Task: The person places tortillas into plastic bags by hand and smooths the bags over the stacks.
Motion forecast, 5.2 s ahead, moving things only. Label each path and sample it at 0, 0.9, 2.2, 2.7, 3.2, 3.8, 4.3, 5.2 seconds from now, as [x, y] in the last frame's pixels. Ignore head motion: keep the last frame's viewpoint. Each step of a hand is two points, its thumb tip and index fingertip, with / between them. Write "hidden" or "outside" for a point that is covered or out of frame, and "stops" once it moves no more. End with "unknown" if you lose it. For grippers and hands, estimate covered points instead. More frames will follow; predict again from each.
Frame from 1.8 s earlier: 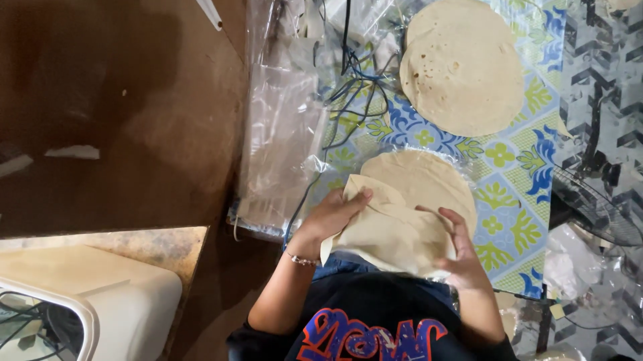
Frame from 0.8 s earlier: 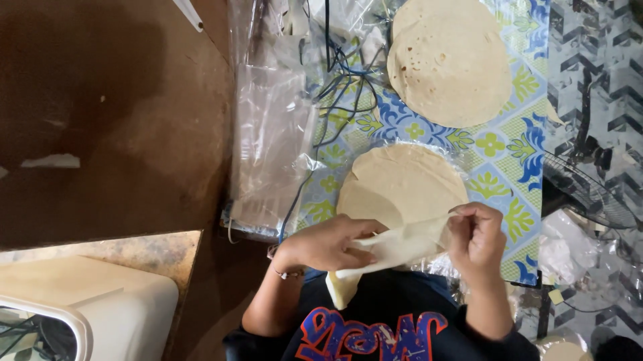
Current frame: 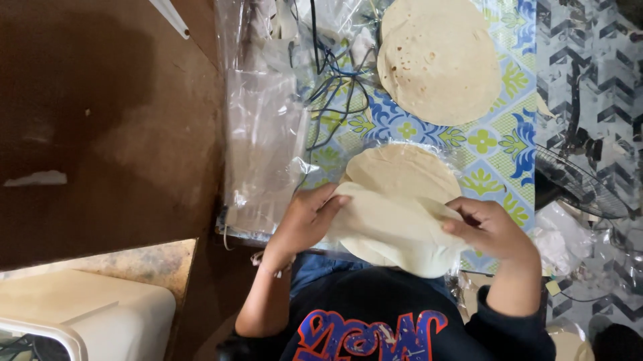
pale tortilla with a few brown spots: [397, 231] [400, 203] stops
clear plastic sheet: hidden hidden [313, 105] [407, 204] [426, 206] [455, 224] [403, 205] [402, 202]
clear plastic sheet: hidden hidden hidden hidden [269, 154] [226, 97] stops
left hand: [347, 199]/[346, 190] [351, 235]/[356, 230] [307, 141]/[308, 139] [396, 220]/[380, 188] [250, 161]/[250, 158] [325, 162]/[310, 140] [354, 182]/[347, 177] [338, 231]/[329, 214]
right hand: [452, 219]/[450, 216] [452, 222]/[462, 212] [435, 215]/[446, 199] [406, 209]/[407, 212] [487, 203]/[486, 210] [507, 223]/[484, 222] [458, 193]/[458, 195] [451, 233]/[476, 218]

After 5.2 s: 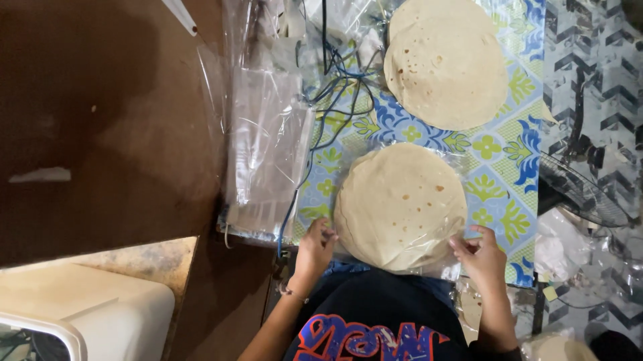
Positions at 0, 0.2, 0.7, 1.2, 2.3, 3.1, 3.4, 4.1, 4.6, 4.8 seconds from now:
pale tortilla with a brown edge patch: hidden hidden hidden hidden [475, 54] [460, 149] [462, 195] [454, 221] [455, 237] [451, 229]
pale tortilla with clustered holes: [446, 68] [446, 68] [446, 68] [446, 68] [473, 53] [453, 151] [459, 199] [451, 229] [460, 231] [452, 236]
clear plastic sheet: [401, 211] [398, 210] [349, 231] stops
right hand: [449, 242]/[474, 228] [448, 252]/[475, 233] [450, 187]/[467, 169] [400, 94]/[401, 89] [498, 53]/[487, 49] [494, 146]/[489, 134] [505, 178]/[499, 166] [489, 209]/[484, 199] [514, 209]/[506, 198] [501, 223]/[494, 217]

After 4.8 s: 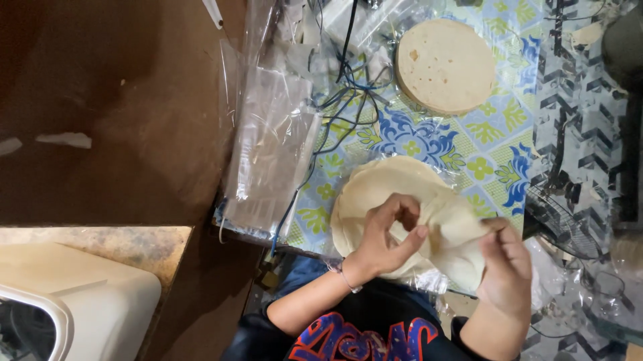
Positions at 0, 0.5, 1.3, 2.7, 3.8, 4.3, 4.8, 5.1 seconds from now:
pale tortilla with a brown edge patch: [450, 236] [445, 244] [462, 256] [426, 216] [352, 265] [383, 274] [400, 218] [406, 217]
pale tortilla with clustered holes: [459, 236] [467, 251] [476, 266] [491, 232] [501, 107] [463, 111] stops
left hand: [428, 227]/[414, 224] [443, 244]/[436, 257] [448, 243]/[447, 255] [392, 219]/[399, 205] [333, 313]/[346, 293] [363, 268]/[366, 254] [369, 195]/[357, 182] [362, 197]/[356, 193]
right hand: [494, 236]/[488, 230] [501, 250]/[492, 244] [459, 269]/[493, 261] [564, 234]/[526, 209] [487, 115]/[471, 110] [422, 324]/[405, 278] [442, 220]/[454, 213] [456, 217]/[460, 210]

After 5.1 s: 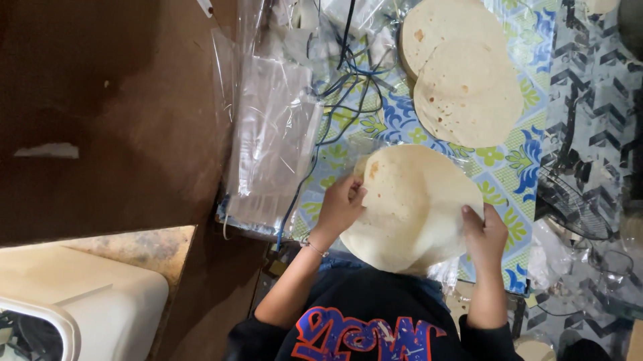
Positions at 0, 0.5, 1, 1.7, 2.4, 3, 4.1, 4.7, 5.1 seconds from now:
pale tortilla with clustered holes: [468, 93] [468, 93] [468, 93] [468, 93] [468, 93] [468, 93] [473, 98] [469, 320] [447, 210]
clear plastic sheet: hidden hidden [286, 121] [416, 208] [415, 212] [417, 215] [404, 218] stops
left hand: [366, 190]/[360, 185] [361, 199]/[352, 181] [308, 149]/[307, 142] [375, 219]/[377, 198] [380, 238]/[380, 217] [382, 256]/[382, 215] [339, 208]/[331, 193] [430, 283]/[435, 236] [404, 222]/[419, 215]
right hand: [464, 207]/[468, 200] [453, 217]/[466, 209] [445, 217]/[468, 202] [453, 218]/[455, 212] [459, 215]/[473, 211] [469, 205]/[475, 205] [464, 140]/[470, 127] [503, 286]/[501, 265] [534, 240]/[520, 221]

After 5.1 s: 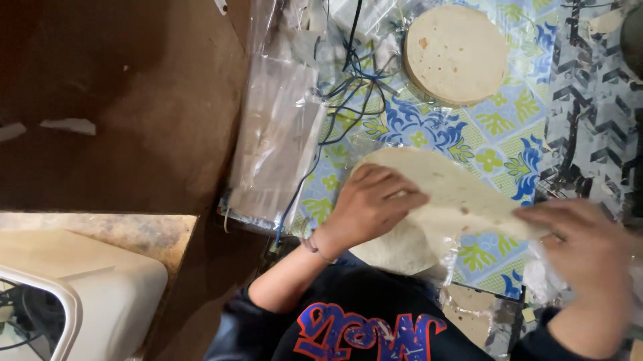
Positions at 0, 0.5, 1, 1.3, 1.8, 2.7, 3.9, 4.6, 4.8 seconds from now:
pale tortilla with clustered holes: [447, 196] [402, 208] stops
clear plastic sheet: hidden hidden [278, 127] [239, 81] [362, 169] [403, 216] [470, 220] [467, 203] [441, 262]
clear plastic sheet: hidden hidden hidden hidden hidden hidden [197, 108] [265, 126] [267, 129]
left hand: [404, 209]/[420, 201] [360, 250]/[363, 238] [277, 148]/[274, 144] [221, 117]/[220, 115] [321, 203]/[322, 191] [410, 247]/[393, 204] [172, 140]/[188, 146] [314, 160]/[312, 135] [382, 221]/[373, 165]
right hand: [531, 232]/[518, 213] [429, 270]/[423, 250] [426, 250]/[425, 235] [429, 244]/[429, 229] [390, 230]/[350, 217] [407, 213]/[402, 219] [505, 236]/[505, 245] [467, 219]/[467, 215] [474, 252]/[459, 257]

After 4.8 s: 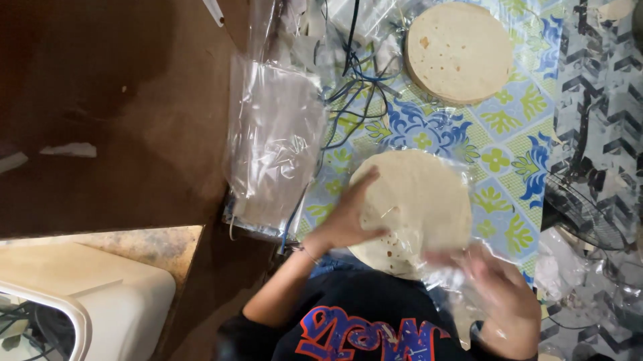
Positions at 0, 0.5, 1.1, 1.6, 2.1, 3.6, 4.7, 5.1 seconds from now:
clear plastic sheet: [447, 271] [413, 216] stops
clear plastic sheet: hidden [462, 49] [462, 49] [462, 49] [462, 49] [418, 75] [389, 71] [389, 71]
left hand: [386, 228]/[376, 173] [360, 206]/[354, 195] [350, 223]/[348, 215] [351, 241]/[349, 228] [334, 206]/[332, 200] stops
right hand: [481, 260]/[466, 264] [497, 207]/[485, 212] [466, 188]/[476, 188] [465, 246]/[491, 228] [450, 128]/[462, 110] [416, 114]/[426, 89] [416, 109]/[421, 104] [407, 99]/[418, 97]

